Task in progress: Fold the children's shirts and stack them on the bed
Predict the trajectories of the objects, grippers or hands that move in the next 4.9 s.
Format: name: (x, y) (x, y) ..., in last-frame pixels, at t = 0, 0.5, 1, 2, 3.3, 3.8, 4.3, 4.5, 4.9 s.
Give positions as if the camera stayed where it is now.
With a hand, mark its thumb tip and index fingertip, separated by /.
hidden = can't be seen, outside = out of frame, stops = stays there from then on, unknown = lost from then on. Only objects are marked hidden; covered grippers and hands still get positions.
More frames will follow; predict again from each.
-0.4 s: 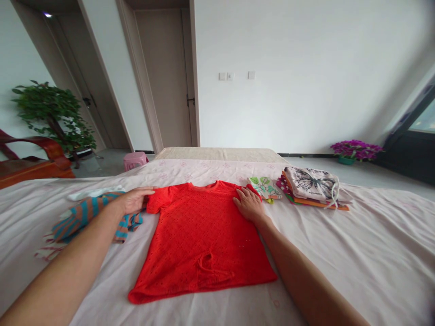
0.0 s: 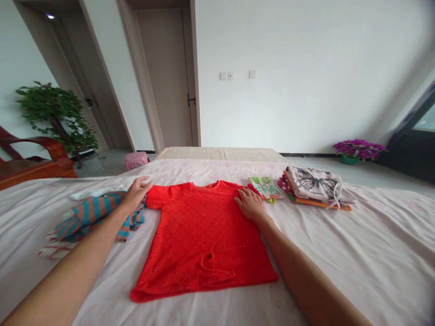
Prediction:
red knit shirt: (204, 235) (204, 235) (204, 235) (205, 236) hidden (206, 240) (201, 238) (200, 238) (213, 236)
left hand: (153, 184)/(150, 179) (153, 191)/(154, 192) (200, 198)/(196, 188) (161, 194)/(158, 194) unknown
right hand: (236, 198)/(239, 190) (236, 197)/(238, 190) (237, 197)/(239, 190) (238, 197)/(239, 190) (238, 197)/(238, 191) (207, 200)/(203, 197) (193, 190)/(200, 192) (191, 194)/(196, 190) (205, 178)/(204, 179)

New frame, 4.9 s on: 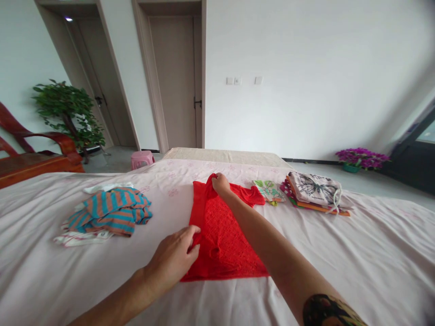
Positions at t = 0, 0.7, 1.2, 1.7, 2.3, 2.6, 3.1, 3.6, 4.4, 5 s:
left hand: (190, 244)/(196, 234) (217, 240)/(220, 226) (204, 268)/(209, 265) (223, 247)/(224, 248) (213, 194)/(209, 186) (215, 195)/(212, 188) (225, 205)/(222, 195) (234, 224)/(234, 210) unknown
right hand: (213, 180)/(211, 180) (228, 194)/(227, 185) (224, 197)/(225, 187) (230, 196)/(229, 188) (231, 205)/(228, 199) (232, 202)/(230, 194) (231, 214)/(227, 204) (261, 197)/(263, 196) (251, 224)/(251, 212) (236, 252)/(227, 231)

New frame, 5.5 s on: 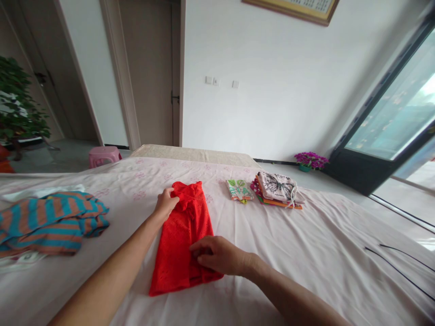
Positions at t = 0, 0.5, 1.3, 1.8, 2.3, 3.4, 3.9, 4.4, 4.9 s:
right hand: (202, 262)/(189, 255) (202, 250)/(189, 244) (186, 209)/(184, 206) (186, 206)/(186, 205) (187, 205)/(185, 201) (190, 205)/(186, 199) (191, 207)/(185, 200) (185, 211)/(181, 207) (183, 213)/(186, 215)

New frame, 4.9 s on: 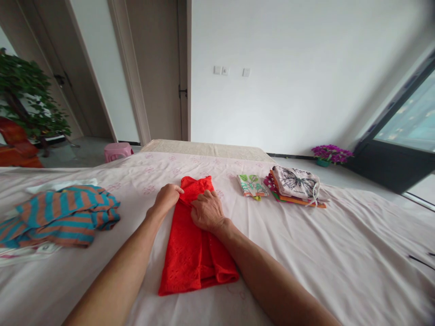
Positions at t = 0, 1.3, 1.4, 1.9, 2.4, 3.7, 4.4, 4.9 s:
red knit shirt: (195, 236) (198, 232) (199, 234) (199, 240) (200, 238) (195, 220) (195, 216) (189, 225)
left hand: (176, 195)/(184, 192) (195, 263)/(202, 236) (195, 272)/(204, 244) (148, 296)/(173, 290) (166, 290)/(178, 279) (172, 210)/(176, 202) (169, 237)/(180, 233) (159, 225)/(163, 230)
right hand: (193, 209)/(195, 211) (208, 241)/(207, 218) (209, 251)/(205, 226) (244, 283)/(227, 276) (233, 269)/(217, 264) (221, 207)/(215, 198) (222, 232)/(211, 224) (214, 251)/(203, 233)

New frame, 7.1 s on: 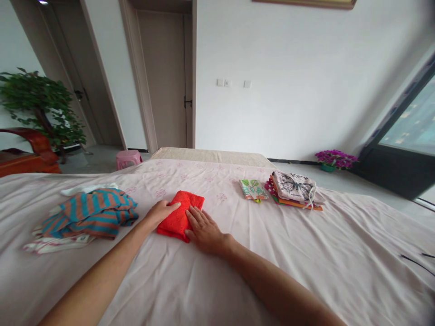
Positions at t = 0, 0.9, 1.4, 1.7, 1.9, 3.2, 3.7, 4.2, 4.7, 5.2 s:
red knit shirt: (181, 215) (218, 214) (239, 200) (248, 195) (256, 189) stops
teal and orange striped shirt: (92, 214) (92, 214) (92, 214) (92, 214) (92, 214) (92, 214) (109, 208) (130, 201) (197, 230) (198, 229)
right hand: (187, 229)/(187, 212) (226, 209)/(224, 204) unknown

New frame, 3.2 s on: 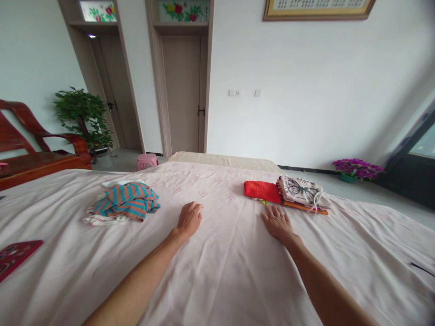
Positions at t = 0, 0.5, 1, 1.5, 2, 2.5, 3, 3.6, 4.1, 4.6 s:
teal and orange striped shirt: (127, 200) (140, 197) (156, 193) (207, 224) (208, 224) (214, 226) (212, 221) (211, 223) (224, 243) (223, 228)
right hand: (263, 214)/(268, 206) (260, 222)/(266, 214) (262, 223)/(266, 214) (263, 222)/(266, 215) (266, 224)/(266, 216) (262, 227)/(256, 223) (255, 223)/(250, 222) (272, 218)/(268, 217) (280, 212)/(275, 214) (278, 205)/(277, 193)

